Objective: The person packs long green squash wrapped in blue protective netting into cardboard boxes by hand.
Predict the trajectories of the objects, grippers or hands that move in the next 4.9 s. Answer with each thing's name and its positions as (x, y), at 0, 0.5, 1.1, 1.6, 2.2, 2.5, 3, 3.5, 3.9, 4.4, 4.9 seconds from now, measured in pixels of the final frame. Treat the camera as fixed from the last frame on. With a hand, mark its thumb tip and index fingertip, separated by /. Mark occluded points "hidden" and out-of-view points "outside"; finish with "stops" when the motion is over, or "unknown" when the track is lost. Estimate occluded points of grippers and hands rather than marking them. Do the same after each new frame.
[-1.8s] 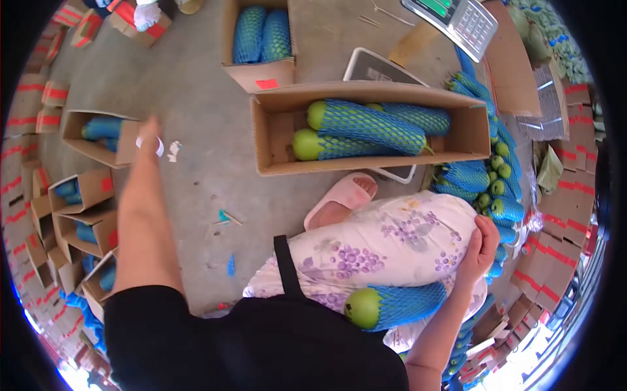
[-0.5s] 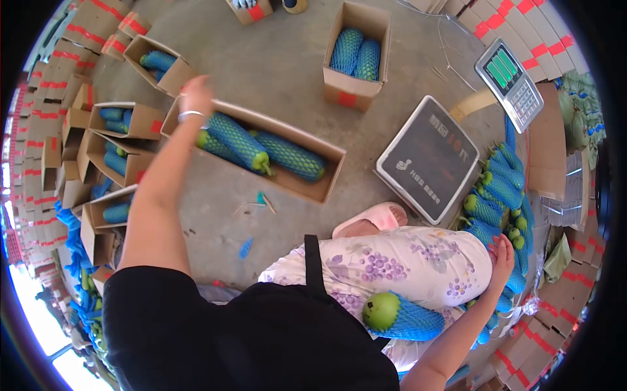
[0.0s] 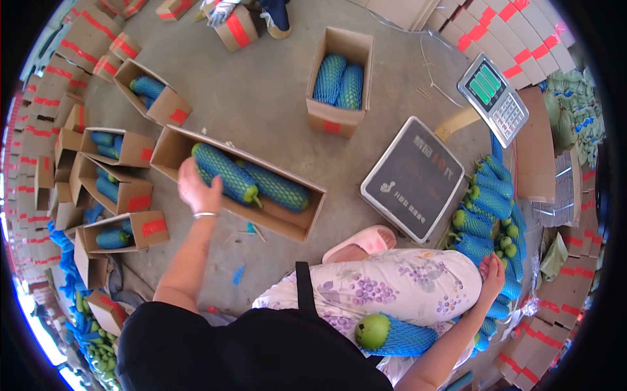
long cardboard box of squash: (238, 182) (247, 163) (252, 157) (239, 116) (221, 90) (177, 60) (177, 60) hidden hidden hidden hidden
green squash in blue netting: (395, 335) (395, 335) (395, 335) (395, 335) (395, 335) (395, 335) (398, 337) (464, 346) outside (471, 366) (455, 368)
left hand: (218, 182)/(196, 165) (214, 158)/(205, 141) (254, 214)/(258, 216) (233, 163)/(240, 169) (266, 107)/(264, 114) (231, 101)/(228, 92) (372, 253)/(383, 245) (476, 301)/(479, 279) outside (492, 360)/(477, 366) (474, 354)/(462, 362)
right hand: (495, 260)/(492, 254) (495, 263)/(492, 257) (496, 263)/(492, 258) (495, 269)/(491, 263) (494, 277)/(491, 272) (488, 293)/(489, 283) (406, 357)/(435, 328) (425, 383)/(450, 367) outside outside outside

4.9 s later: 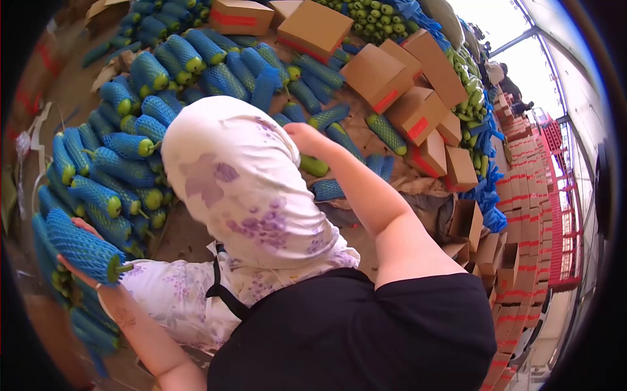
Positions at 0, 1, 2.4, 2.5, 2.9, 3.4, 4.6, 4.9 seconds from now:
green squash in blue netting: (83, 247) (188, 127) (397, 59) (396, 64) (249, 57) (79, 290) (143, 302) (130, 294)
long cardboard box: (436, 66) (436, 66) (436, 66) (436, 66) (435, 62) (427, 65) (109, 38) (72, 142)
left hand: (68, 261)/(72, 221) (156, 108)/(185, 120) (390, 70)/(384, 53) (388, 73)/(384, 57) (253, 73)/(234, 50) (104, 272)/(55, 263) (142, 285)/(130, 319) (140, 277)/(124, 309)
right hand: (282, 140)/(281, 139) (333, 182)/(331, 181) (432, 72)/(438, 66) (431, 58)/(437, 54) (422, 32)/(433, 30) (419, 37)/(426, 40) outside (82, 51)/(72, 43)

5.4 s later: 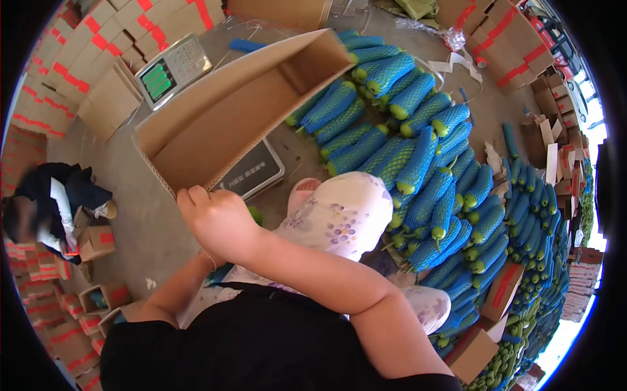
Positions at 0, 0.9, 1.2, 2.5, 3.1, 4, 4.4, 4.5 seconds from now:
green squash in blue netting: (240, 235) (197, 162) (235, 131) (241, 115) stops
long cardboard box: (240, 112) (228, 154) stops
green squash in blue netting: hidden (361, 72) (361, 72) (392, 60) (366, 64) (212, 178) (202, 175) (202, 178)
green squash in blue netting: hidden (416, 92) (416, 92) (416, 92) (414, 93) (400, 142) (403, 125) (398, 114)
left hand: (239, 252)/(229, 227) (205, 147)/(208, 142) (246, 126)/(228, 119) (273, 91)/(274, 90) (362, 60)/(366, 68) (210, 207)/(196, 177) (206, 172)/(201, 155) (208, 151)/(208, 135)
right hand: (200, 224)/(195, 210) (387, 239)/(388, 222) (419, 267)/(423, 254) (367, 73)/(400, 77) (405, 88)/(429, 96) (406, 139)/(384, 128) (421, 129)/(377, 107) (419, 113)/(364, 92)

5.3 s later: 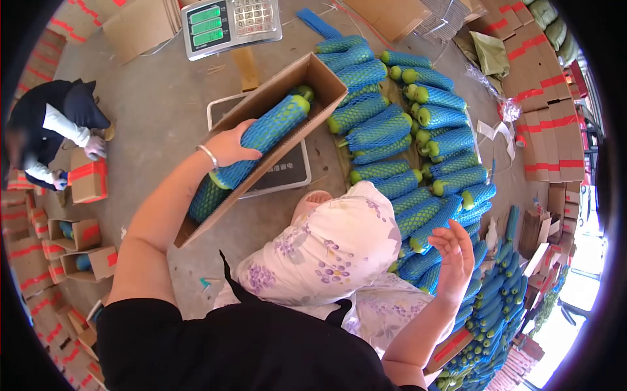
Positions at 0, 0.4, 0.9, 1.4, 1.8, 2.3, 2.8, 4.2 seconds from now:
green squash in blue netting: (297, 96) (297, 96) (297, 96) (297, 96) (297, 96) (297, 96) (282, 121) (291, 87)
green squash in blue netting: (261, 141) (264, 146) (273, 147) (256, 108) (255, 100) (278, 137) (267, 149) (267, 149)
left hand: (257, 154)/(254, 122) (257, 139)/(253, 123) (286, 148)/(270, 127) (259, 116)/(256, 86) (252, 104)/(244, 100) (233, 176)/(246, 149) (309, 107)/(306, 96) (306, 95)/(308, 65)
right hand: (457, 245)/(451, 222) (431, 234)/(430, 216) (420, 236)/(421, 218) (427, 238)/(429, 222) (405, 226)/(408, 209) (398, 232)/(402, 218) (409, 227)/(415, 214) (441, 154)/(450, 169)

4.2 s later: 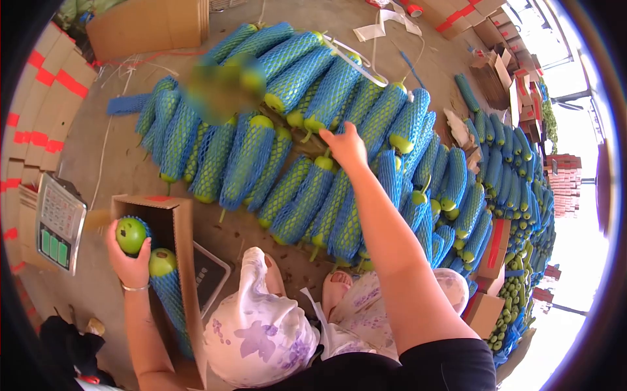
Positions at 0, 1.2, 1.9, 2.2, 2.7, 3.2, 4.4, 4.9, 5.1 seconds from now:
green squash in blue netting: (133, 236) outside (144, 322) (153, 305) (153, 305) (153, 305) hidden hidden hidden
long cardboard box: (162, 279) (162, 279) (162, 279) (157, 280) (165, 297) (210, 377) hidden hidden hidden
green squash in blue netting: (333, 93) (157, 314) (254, 307) (358, 168) (291, 178) hidden hidden hidden hidden
left hand: (141, 242)/(116, 222) outside (161, 369)/(137, 340) (201, 357)/(185, 345) (197, 372)/(196, 373) outside (218, 361)/(215, 357) (242, 320)/(242, 309) (240, 301)/(241, 284)
right hand: (322, 131)/(349, 129) (157, 354)/(175, 346) outside/(237, 364) (355, 215)/(370, 171) (306, 191)/(314, 164) (310, 211)/(312, 191) (428, 294)/(422, 288) (414, 314)/(410, 309) (415, 316)/(411, 310)

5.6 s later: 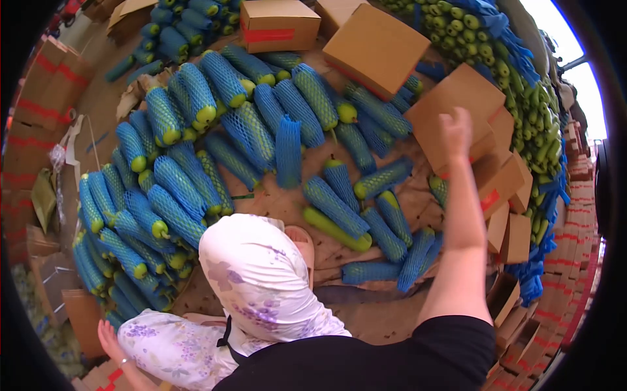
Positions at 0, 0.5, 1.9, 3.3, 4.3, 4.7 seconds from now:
cardboard box with red tape: (456, 117) (462, 120) outside (145, 371) (160, 374) (160, 374)
cardboard box with red tape: (376, 51) (376, 51) (371, 46) (316, 251) hidden hidden
green squash in blue netting: (127, 299) (127, 299) (127, 299) (127, 299) (130, 292) (129, 286)
left hand: (101, 327)/(100, 320) (150, 217)/(150, 197) outside (160, 382)/(156, 383) (148, 379)/(137, 373) (133, 297)/(123, 298)
right hand: (440, 123)/(451, 115) (480, 130)/(490, 132) (406, 42)/(424, 34) (342, 232)/(348, 217) (136, 295)/(138, 275) (137, 293)/(139, 273)

